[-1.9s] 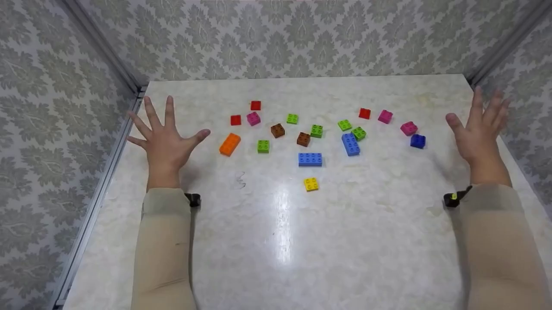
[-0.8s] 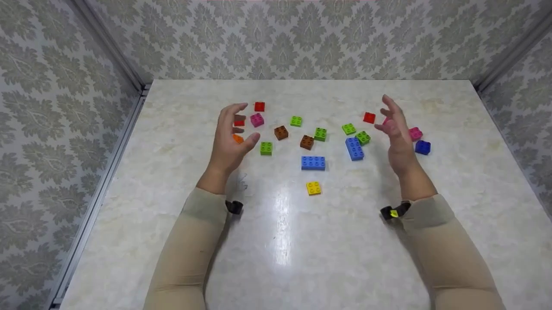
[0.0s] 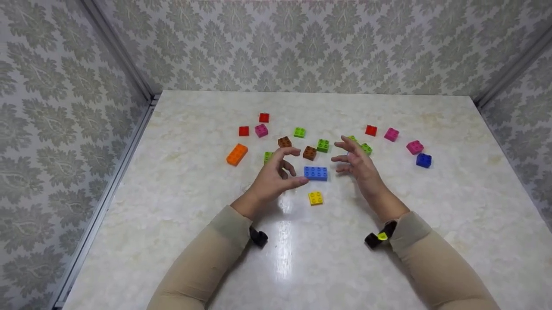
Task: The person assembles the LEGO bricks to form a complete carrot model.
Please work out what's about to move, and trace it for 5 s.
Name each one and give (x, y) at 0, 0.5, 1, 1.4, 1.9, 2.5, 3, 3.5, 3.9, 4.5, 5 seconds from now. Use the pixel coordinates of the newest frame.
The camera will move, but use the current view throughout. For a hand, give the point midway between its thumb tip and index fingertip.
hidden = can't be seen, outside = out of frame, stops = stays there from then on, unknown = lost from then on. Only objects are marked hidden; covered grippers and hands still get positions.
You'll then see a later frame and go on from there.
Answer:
long light blue brick: (316, 173) (316, 173) (315, 173) (316, 172) (315, 171) (314, 179) (312, 185) stops
left hand: (298, 162) (311, 191) (309, 197) (307, 195) (305, 192) (304, 183) (304, 187) (307, 185) (306, 187) (304, 187) (288, 163)
right hand: (338, 141) (323, 162) (318, 171) (318, 172) (318, 173) (315, 181) (313, 185) stops

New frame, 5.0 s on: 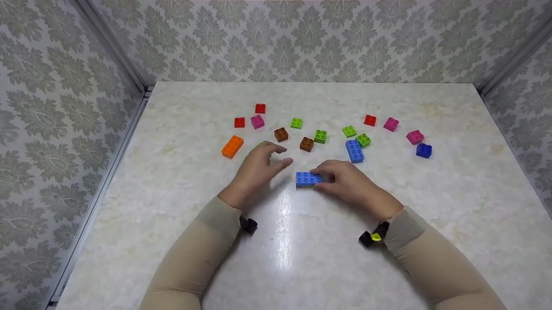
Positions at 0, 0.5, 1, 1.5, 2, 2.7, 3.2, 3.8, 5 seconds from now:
long orange brick: (232, 146) (235, 142) (235, 143) (243, 141) (267, 150) (290, 167) (295, 173) stops
left hand: (285, 155) (238, 134) (230, 141) (243, 137) (267, 147) (291, 166) (296, 174) stops
right hand: (307, 178) (307, 178) (307, 178) (307, 178) (307, 178) (307, 178) (307, 178) (306, 178) (316, 158)

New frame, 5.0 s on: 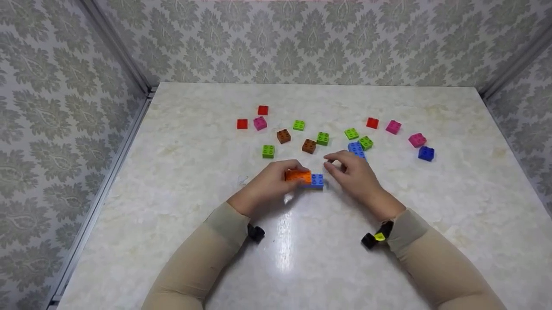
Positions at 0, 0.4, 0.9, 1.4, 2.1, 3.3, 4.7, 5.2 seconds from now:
long light blue brick: (356, 150) (356, 150) (357, 151) (348, 154) (327, 167) (322, 170) stops
left hand: (301, 177) (302, 176) (300, 170) (300, 170) (300, 169) (300, 169) (265, 149) (278, 152)
right hand: (318, 160) (343, 146) (349, 151) (341, 151) (320, 166) (313, 168) stops

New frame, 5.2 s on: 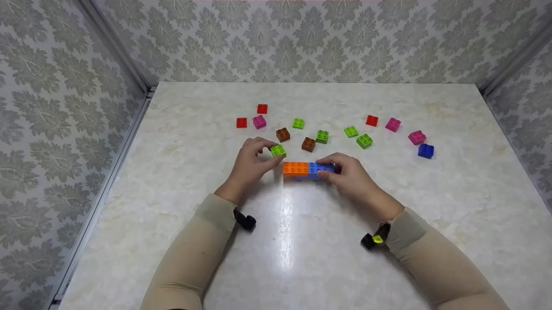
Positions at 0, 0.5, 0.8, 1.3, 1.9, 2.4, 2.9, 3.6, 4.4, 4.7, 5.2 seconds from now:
lime green square brick: (278, 151) (288, 163) stops
lime green square brick: (364, 141) (364, 141) (364, 141) (364, 141) (364, 140) (360, 144) (348, 145) (329, 162) stops
left hand: (277, 151) (287, 163) (287, 164) (289, 165) (289, 164) (288, 164) (289, 163) (289, 162) (289, 163) (288, 163) (280, 139)
right hand: (311, 167) (311, 167) (311, 167) (311, 166) (355, 137) (354, 143) (343, 143) (324, 160) (322, 163) stops

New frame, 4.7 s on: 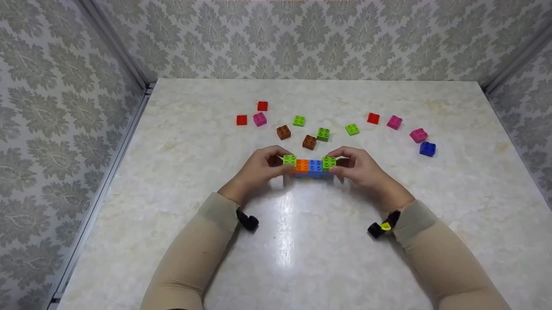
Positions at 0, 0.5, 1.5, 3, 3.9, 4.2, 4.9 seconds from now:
brown square brick: (283, 132) (283, 132) (284, 131) (306, 145) (303, 161) stops
left hand: (289, 161) (281, 136) (278, 131) (300, 145) (297, 159) (299, 161) (301, 162)

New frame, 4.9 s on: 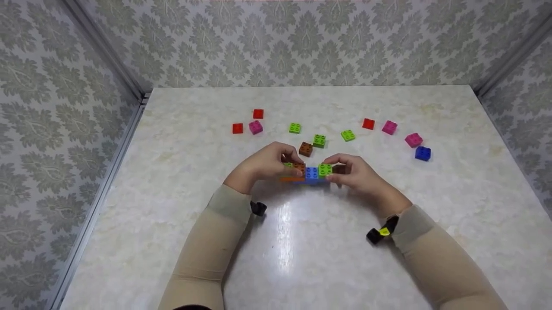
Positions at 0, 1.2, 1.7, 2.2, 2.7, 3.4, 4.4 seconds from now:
dark blue square brick: (423, 153) (423, 153) (423, 152) (420, 151) (407, 149) (374, 148) (326, 147)
right hand: (319, 170) (413, 135) (420, 145) (416, 149) (404, 149) (370, 149) (322, 147)

